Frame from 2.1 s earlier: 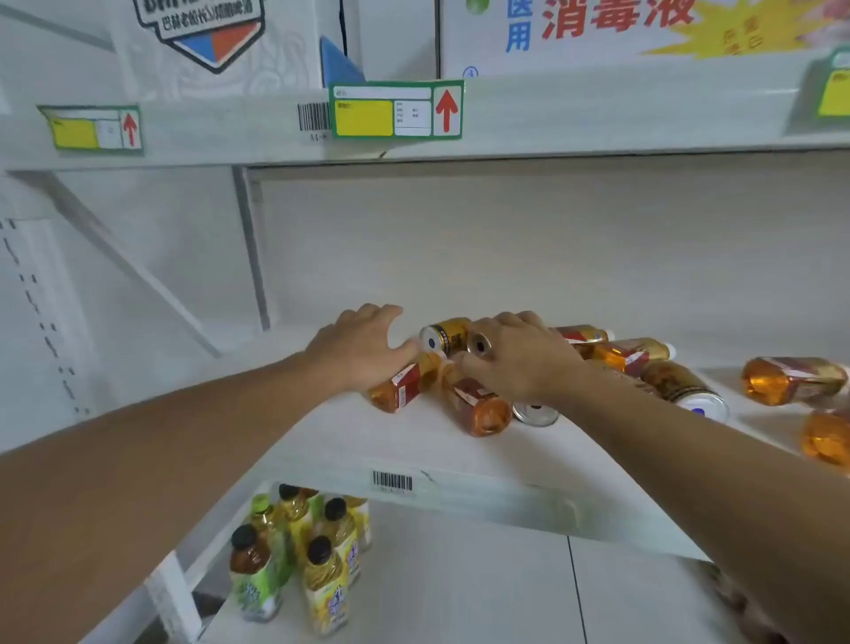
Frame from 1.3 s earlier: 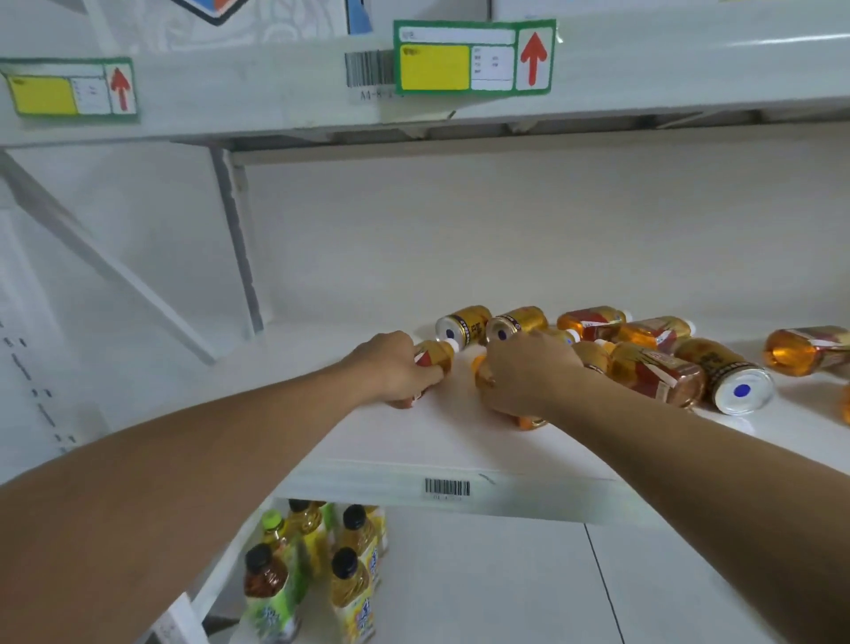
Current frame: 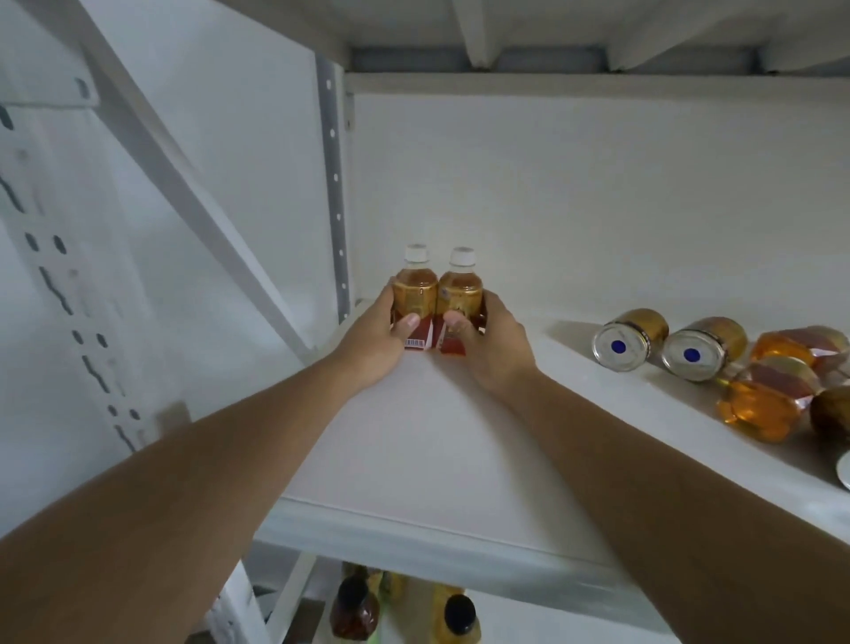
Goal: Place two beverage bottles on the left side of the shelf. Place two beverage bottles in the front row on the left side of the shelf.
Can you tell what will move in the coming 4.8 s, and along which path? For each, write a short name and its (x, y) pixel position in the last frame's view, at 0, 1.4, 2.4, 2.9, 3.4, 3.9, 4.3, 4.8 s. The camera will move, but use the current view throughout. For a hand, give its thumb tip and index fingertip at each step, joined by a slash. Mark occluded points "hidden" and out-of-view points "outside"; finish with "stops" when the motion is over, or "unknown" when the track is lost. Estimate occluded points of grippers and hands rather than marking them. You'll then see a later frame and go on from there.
amber tea bottle with white cap: (768, 396) (768, 396) (768, 396) (768, 396) (768, 396) (768, 396) (768, 396) (835, 407)
left hand: (418, 311)/(413, 277) (419, 295)/(382, 263) outside/(711, 306) outside/(736, 291) (741, 336)/(650, 295) (772, 320)/(714, 281) (780, 369)/(741, 373) outside/(837, 416)
right hand: (449, 316)/(461, 301) (509, 319)/(533, 286) outside outside outside outside outside outside

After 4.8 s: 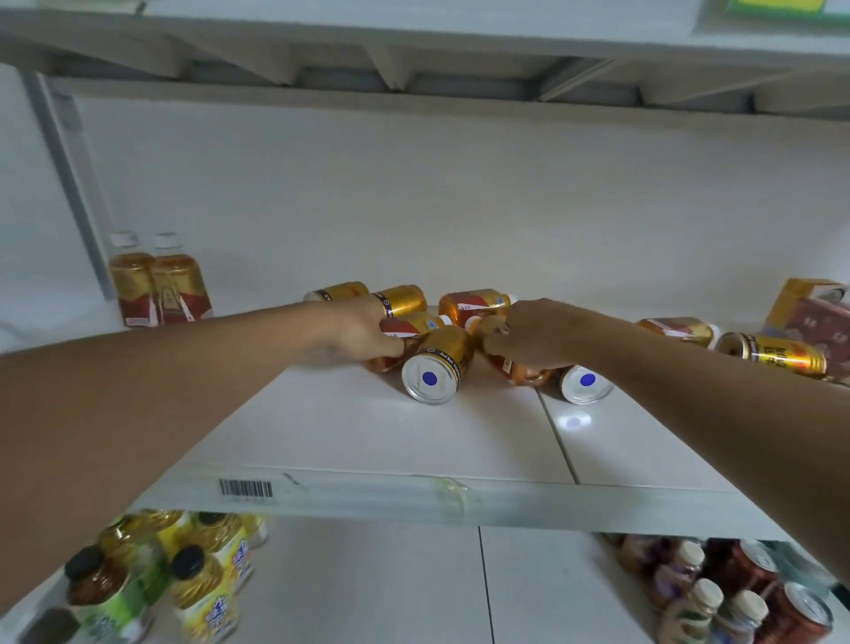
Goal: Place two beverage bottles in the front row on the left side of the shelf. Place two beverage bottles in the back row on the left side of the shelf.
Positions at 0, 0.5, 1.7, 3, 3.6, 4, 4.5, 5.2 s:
amber tea bottle with white cap: (402, 337) (293, 238) (85, 311) (101, 294) (96, 287) stops
amber tea bottle with white cap: (515, 356) (413, 241) (144, 309) (151, 296) stops
left hand: (424, 347)/(416, 345) (295, 255)/(298, 268) (76, 348)/(90, 315) (100, 329)/(114, 306) (43, 334)/(33, 291) (142, 344)/(123, 307) (407, 324)/(357, 292) (419, 285)/(385, 293)
right hand: (484, 333)/(515, 349) (405, 221)/(417, 240) (128, 320)/(142, 291) (130, 323)/(171, 318) (168, 332)/(240, 300) (266, 347)/(311, 319) (535, 296)/(551, 281) (584, 317)/(603, 307)

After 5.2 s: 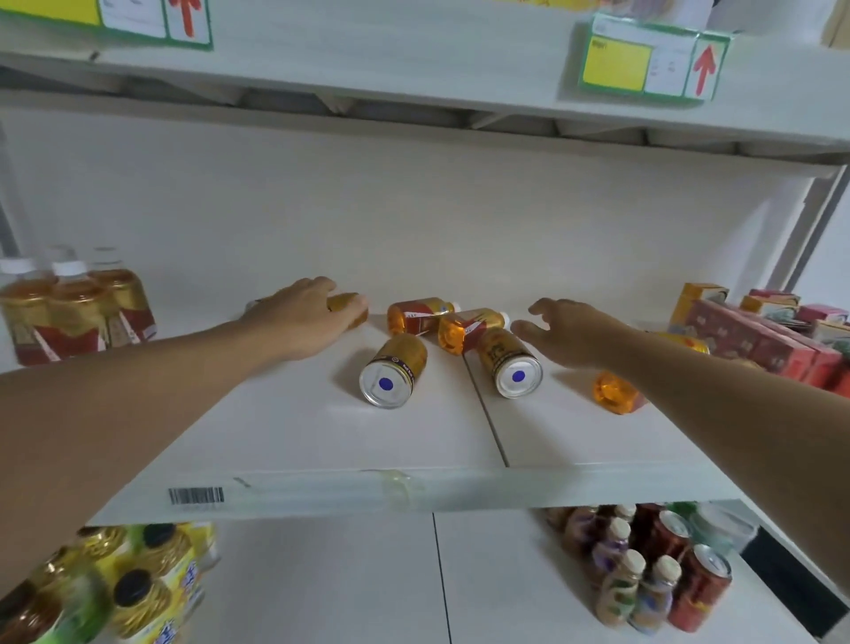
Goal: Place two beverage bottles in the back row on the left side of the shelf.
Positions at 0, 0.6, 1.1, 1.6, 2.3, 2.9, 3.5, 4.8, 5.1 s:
amber tea bottle with white cap: (421, 316) (421, 316) (424, 316) (416, 310) (271, 262) (10, 328) outside outside (6, 333)
amber tea bottle with white cap: (470, 329) (470, 329) (465, 334) (468, 324) (367, 256) (156, 323) (93, 332) (50, 333) (65, 330)
left hand: (365, 295)/(334, 303) (412, 285)/(387, 264) (429, 319)/(413, 311) (432, 306)/(409, 307) (274, 259)/(271, 270) (11, 332)/(31, 335) outside outside/(3, 346) outside/(12, 344)
right hand: (513, 320)/(532, 311) (489, 293)/(504, 319) (469, 300)/(493, 326) (447, 311)/(461, 311) (351, 238)/(363, 262) (107, 311)/(159, 312) (48, 321)/(104, 318) (17, 351)/(41, 349) (22, 351)/(65, 344)

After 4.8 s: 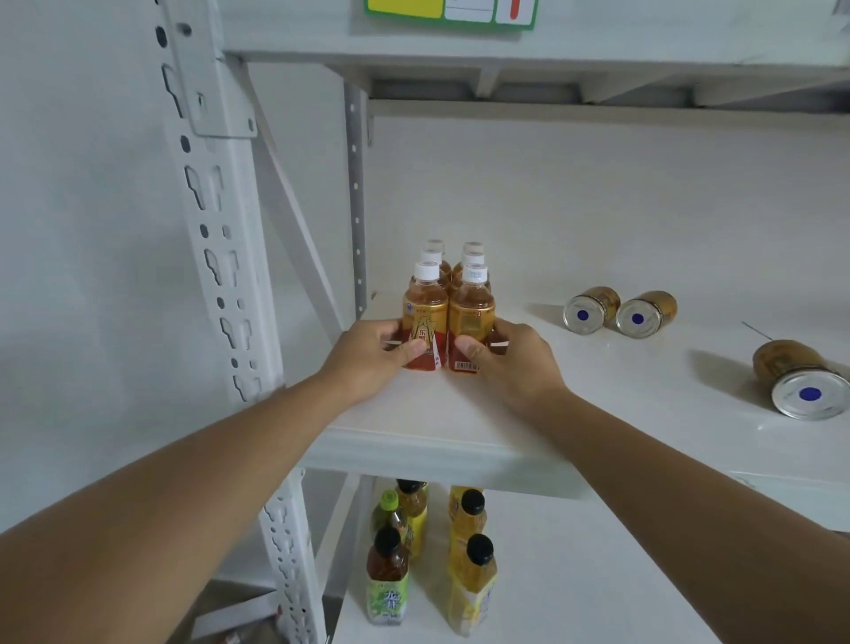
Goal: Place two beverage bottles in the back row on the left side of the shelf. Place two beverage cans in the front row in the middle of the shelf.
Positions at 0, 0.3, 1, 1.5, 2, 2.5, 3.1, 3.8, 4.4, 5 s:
gold drink can: (800, 378) (800, 378) (800, 378) (800, 378) (800, 378) (800, 378) (800, 378) (813, 361) (839, 336) (653, 351)
gold drink can: outside outside outside outside outside outside outside outside outside (745, 344)
left hand: (424, 341)/(426, 328) (427, 335)/(420, 327) (438, 336)/(401, 317) (449, 330)/(406, 292) (586, 403)/(497, 358) (752, 423)/(627, 357) outside/(825, 314) (838, 376)/(766, 361) outside/(771, 323) (690, 366)/(625, 323)
right hand: (461, 335)/(464, 333) (459, 335)/(467, 330) (457, 334)/(476, 334) (560, 354)/(570, 333) (659, 402)/(626, 364) (761, 420)/(716, 366) outside outside outside (744, 346)/(746, 295)

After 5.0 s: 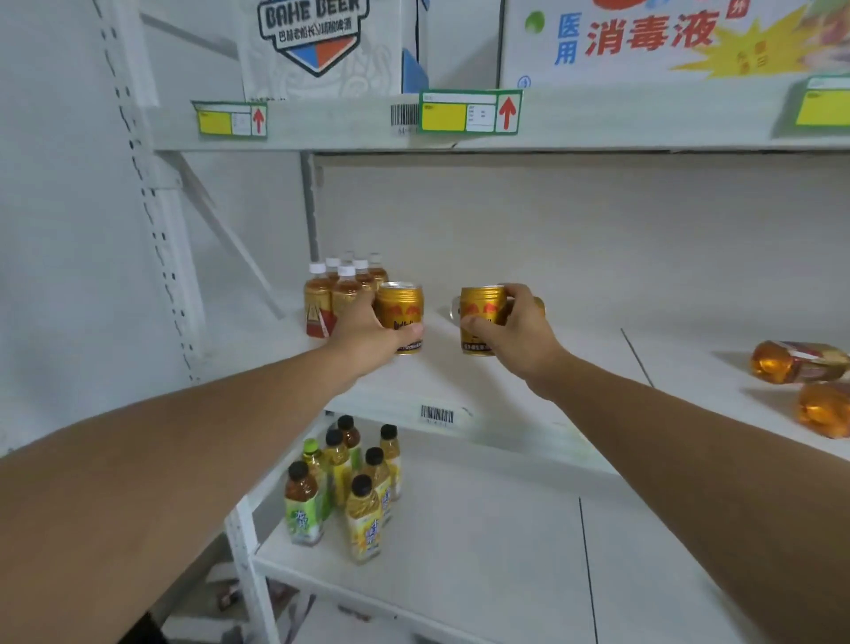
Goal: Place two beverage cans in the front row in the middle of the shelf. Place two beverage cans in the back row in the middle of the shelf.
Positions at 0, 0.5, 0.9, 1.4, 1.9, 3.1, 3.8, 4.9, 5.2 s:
gold drink can: (400, 316) (407, 317) (404, 309) (411, 305) (418, 302) (415, 297) stops
gold drink can: (482, 319) (461, 314) (448, 309) (439, 307) (445, 302) stops
left hand: (424, 327)/(401, 301) (432, 330)/(407, 299) (423, 320)/(403, 299) (418, 314)/(402, 290) (425, 309)/(409, 284) (422, 302)/(410, 287) (459, 327)/(434, 305) (571, 347)/(529, 321) (542, 329)/(525, 311)
right hand: (467, 317)/(499, 288) (452, 313)/(476, 284) (437, 309)/(462, 288) (427, 310)/(454, 287) (432, 305)/(460, 284) (450, 301)/(466, 298) (518, 343)/(526, 325) (598, 341)/(596, 329) (581, 328)/(581, 320)

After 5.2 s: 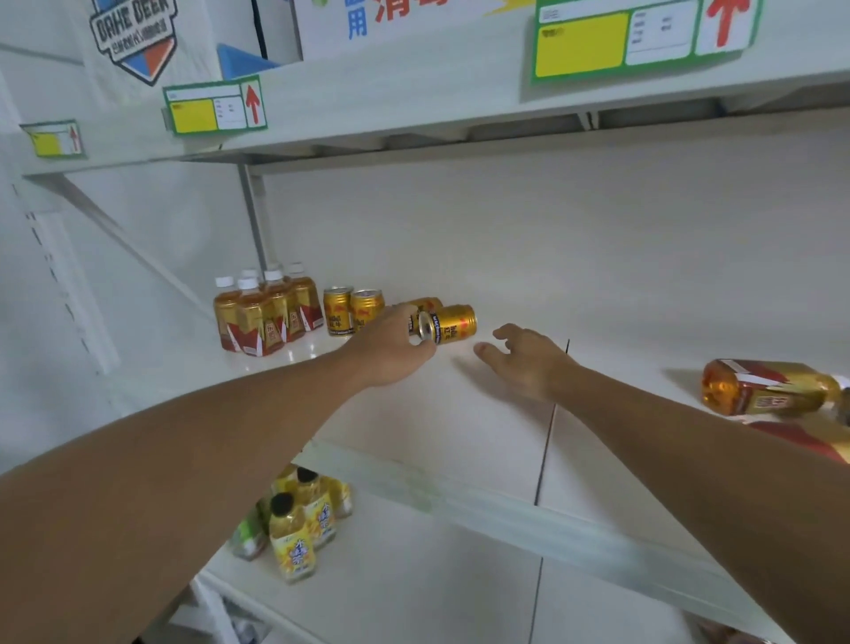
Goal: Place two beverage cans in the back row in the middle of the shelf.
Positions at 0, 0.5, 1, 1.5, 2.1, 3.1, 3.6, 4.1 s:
gold drink can: (424, 309) (427, 309) (421, 322) (434, 336) (457, 336) (445, 313) (424, 353) (417, 367)
gold drink can: (449, 324) (444, 326) (446, 327) (490, 348) (497, 356) (508, 329) (514, 360) (501, 373)
left hand: (430, 343)/(423, 322) (405, 310)/(414, 296) (415, 316)/(415, 315) (454, 331)/(430, 323) (459, 356)/(439, 336) (457, 313)/(440, 309) (446, 358)/(412, 331) (431, 374)/(403, 337)
right hand: (478, 343)/(495, 331) (441, 309)/(467, 313) (429, 332)/(459, 310) (492, 356)/(493, 323) (459, 344)/(491, 330) (482, 338)/(509, 321) (485, 379)/(519, 350) (461, 393)/(506, 362)

